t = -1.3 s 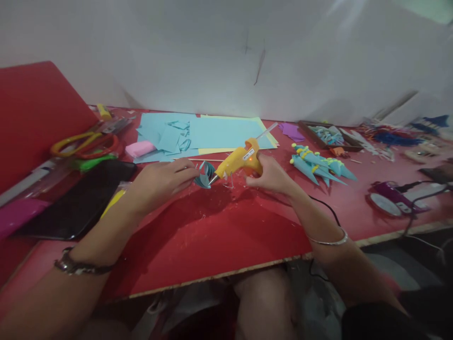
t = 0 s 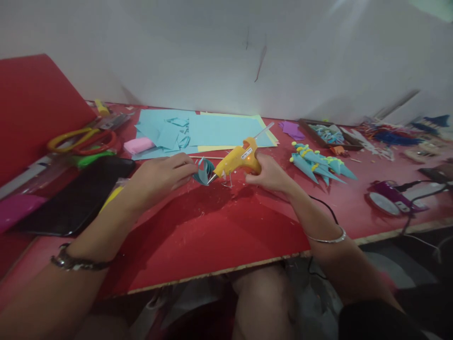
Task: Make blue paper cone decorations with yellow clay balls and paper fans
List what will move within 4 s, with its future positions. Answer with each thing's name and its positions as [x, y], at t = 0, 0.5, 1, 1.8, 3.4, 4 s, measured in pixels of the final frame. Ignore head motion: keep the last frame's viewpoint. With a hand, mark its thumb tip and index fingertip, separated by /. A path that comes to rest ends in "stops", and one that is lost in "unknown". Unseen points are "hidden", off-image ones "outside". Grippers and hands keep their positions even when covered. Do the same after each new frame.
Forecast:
yellow hot glue gun: [239, 158] [241, 156] [240, 157] [240, 155] [239, 153] [251, 148]
right hand: [247, 177]/[248, 168] [248, 175]/[250, 167] [249, 174]/[251, 166] [248, 172]/[249, 165] [246, 169]/[246, 163] [251, 160]/[255, 154]

